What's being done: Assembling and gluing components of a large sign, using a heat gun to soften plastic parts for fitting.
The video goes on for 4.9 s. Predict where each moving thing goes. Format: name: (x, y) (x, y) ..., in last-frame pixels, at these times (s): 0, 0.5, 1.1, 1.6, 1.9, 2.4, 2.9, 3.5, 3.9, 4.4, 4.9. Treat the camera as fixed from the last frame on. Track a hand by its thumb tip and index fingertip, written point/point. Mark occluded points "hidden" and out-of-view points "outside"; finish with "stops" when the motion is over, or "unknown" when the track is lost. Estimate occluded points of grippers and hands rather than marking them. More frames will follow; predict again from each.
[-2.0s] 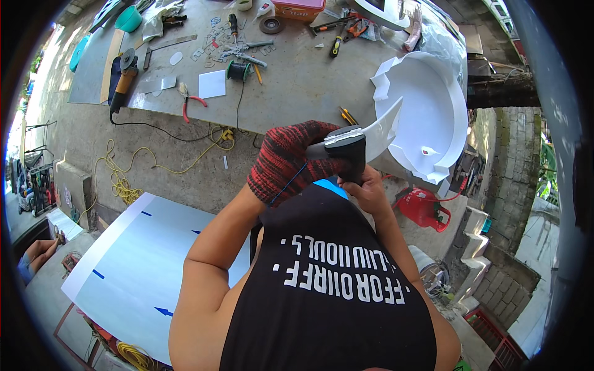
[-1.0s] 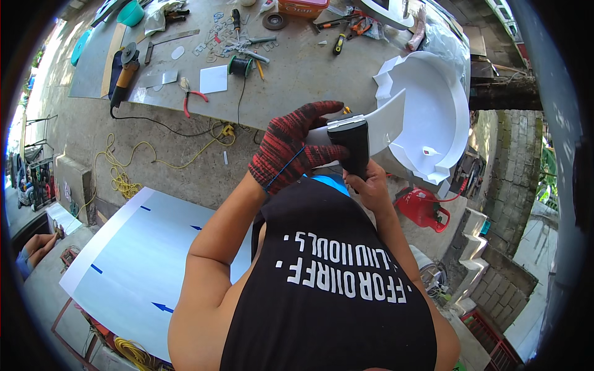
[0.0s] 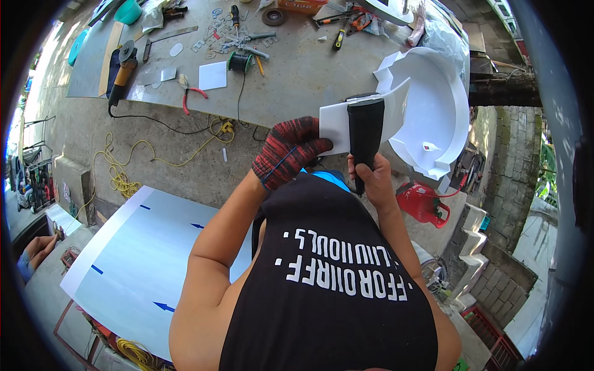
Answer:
black flat iron heating tool: (365, 142) (349, 140) (341, 148) (342, 146) (344, 146) (345, 147) (347, 146) (345, 146) (346, 146) (346, 147) (355, 143)
curved white plastic strip: (366, 121) (353, 118) (348, 123) (349, 121) (351, 121) (352, 122) (354, 122) (352, 122) (351, 122) (349, 124) (358, 122)
left hand: (328, 144)/(330, 131) (327, 148)/(325, 119) (329, 141)/(322, 124) (330, 141)/(323, 124) (332, 141)/(324, 123) (336, 141)/(328, 123) (336, 141)/(328, 124) (335, 141)/(326, 123) (337, 142)/(327, 123) (336, 144)/(327, 126) (324, 141)/(322, 128)
right hand: (356, 164)/(350, 156) (344, 164)/(342, 158) (333, 173)/(339, 169) (334, 172)/(339, 167) (336, 172)/(340, 164) (338, 172)/(341, 164) (340, 172)/(342, 163) (338, 172)/(342, 164) (339, 172)/(340, 161) (339, 174)/(339, 163) (347, 165)/(345, 161)

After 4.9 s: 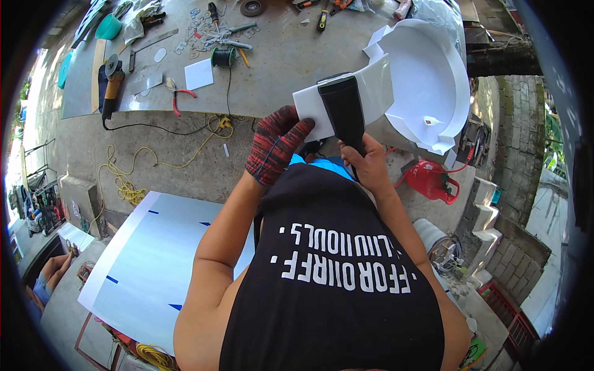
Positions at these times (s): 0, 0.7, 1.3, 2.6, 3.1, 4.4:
black flat iron heating tool: (348, 123) (350, 120) (342, 122) (338, 131) (341, 127) (341, 124)
left hand: (312, 124)/(309, 111) (311, 123)/(312, 115) (322, 128)/(311, 94) (325, 129)/(316, 104) (329, 125)/(319, 100) (334, 132)/(324, 110)

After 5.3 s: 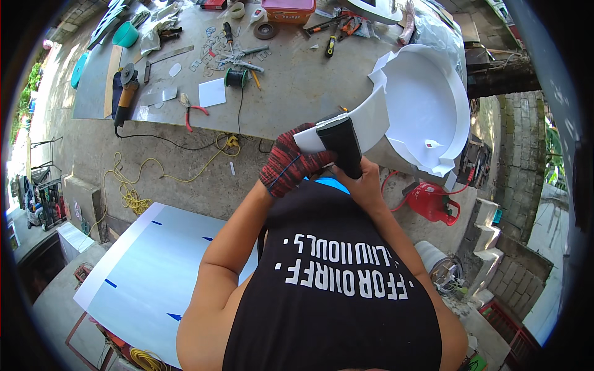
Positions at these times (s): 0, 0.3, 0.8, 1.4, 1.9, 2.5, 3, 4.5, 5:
black flat iron heating tool: (346, 150) (335, 157) (327, 162) (326, 163) (325, 164) (325, 161) (327, 164) (333, 145) (334, 150)
curved white plastic strip: (350, 132) (334, 137) (329, 140) (329, 142) (330, 143) (331, 139) (333, 143) (331, 126) (328, 132)
left hand: (332, 156)/(326, 132) (308, 127)/(323, 108) (331, 130)/(333, 115) (344, 107)/(338, 105) (352, 120)/(344, 102) (355, 95)/(345, 100) (357, 111)/(348, 100) (307, 152)/(305, 126) (315, 171)/(316, 122)
right hand: (335, 169)/(340, 159) (333, 175)/(337, 163) (330, 181)/(338, 171) unknown

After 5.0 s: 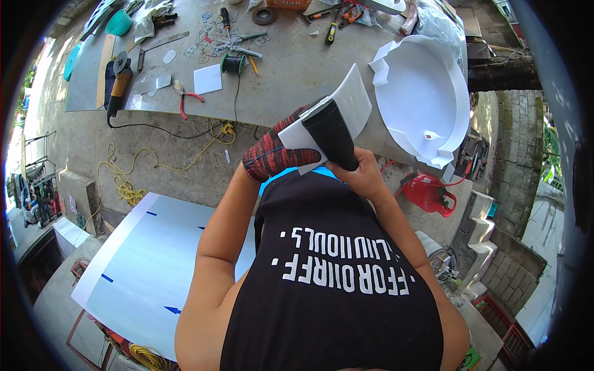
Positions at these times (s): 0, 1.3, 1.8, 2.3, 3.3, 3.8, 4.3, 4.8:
black flat iron heating tool: (336, 139) (341, 139) (343, 133) (343, 133) (347, 130) (341, 136) (352, 131) (354, 132)
curved white plastic strip: (331, 121) (338, 121) (342, 110) (342, 110) (345, 108) (333, 118) (344, 111) (344, 111)
left hand: (318, 161)/(318, 109) (323, 157)/(326, 106) (329, 145)/(320, 139) (330, 144)/(318, 135) (327, 141)/(323, 132) (321, 148)/(328, 123) (317, 136)/(318, 123) (319, 131)/(316, 126)
right hand: (328, 168)/(330, 161) (331, 167)/(338, 168) (333, 154)/(339, 155) (332, 152)/(338, 152) (334, 152)/(339, 153) (332, 165)/(335, 163) (339, 156)/(345, 154) (343, 163)/(344, 154)

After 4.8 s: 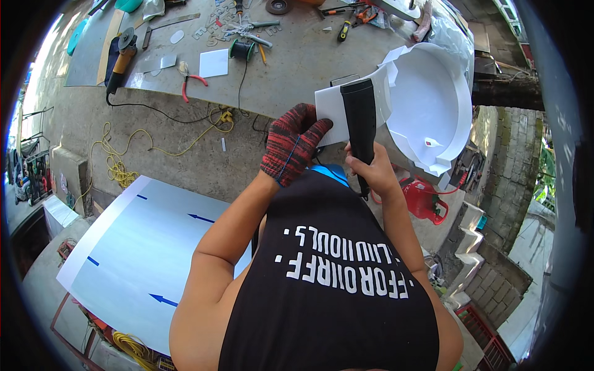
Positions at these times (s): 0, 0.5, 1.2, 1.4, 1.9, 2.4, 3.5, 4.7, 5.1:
black flat iron heating tool: (361, 130) (364, 132) (365, 130) (363, 129) (369, 132) (379, 134) (365, 132) (359, 136) (337, 136)
curved white plastic strip: (355, 108) (360, 111) (357, 109) (348, 109) (353, 110) (349, 102) (357, 109) (367, 113) (346, 107)
left hand: (328, 125)/(324, 120) (331, 127)/(327, 123) (333, 125)/(328, 121) (330, 121)/(326, 117) (334, 123)/(329, 118) (330, 117)/(325, 111) (342, 131)/(336, 119) (355, 143)/(338, 105) (335, 130)/(328, 107)
right hand: (347, 160)/(348, 151) (352, 159)/(350, 146) (353, 157)/(350, 143) (350, 160)/(344, 146) (355, 164)/(346, 144) (365, 159)/(357, 141) (367, 152)/(353, 148) (357, 158)/(357, 152) (343, 167)/(346, 151)

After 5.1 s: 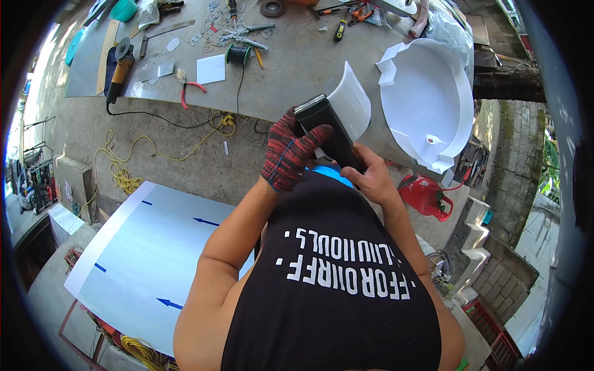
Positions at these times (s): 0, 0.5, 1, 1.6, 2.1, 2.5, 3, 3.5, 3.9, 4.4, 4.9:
black flat iron heating tool: (334, 139) (304, 124) (316, 127) (327, 169) (321, 179) (319, 166) (321, 131) (335, 129) (342, 137) (345, 136) (338, 135)
curved white plastic strip: (343, 109) (299, 92) (321, 87) (337, 124) (328, 132) (326, 125) (328, 97) (346, 94) (362, 103) (371, 108) (362, 105)
left hand: (331, 134)/(323, 111) (272, 95)/(276, 88) (292, 108)/(297, 88) (321, 89)/(338, 69) (322, 86)/(329, 81) (309, 74)/(330, 66) (314, 123)/(310, 100) (336, 123)/(328, 99) (350, 140)/(339, 111) (360, 146)/(350, 118) (347, 138)/(341, 114)
right hand: (342, 170)/(345, 153) (334, 164)/(331, 151) (335, 161)/(340, 142) (350, 200)/(349, 175) (343, 211)/(338, 181) (334, 206)/(335, 180) (332, 166)/(336, 160) (340, 166)/(343, 157) (336, 167)/(344, 149) (334, 160)/(342, 151) (330, 159)/(338, 147)

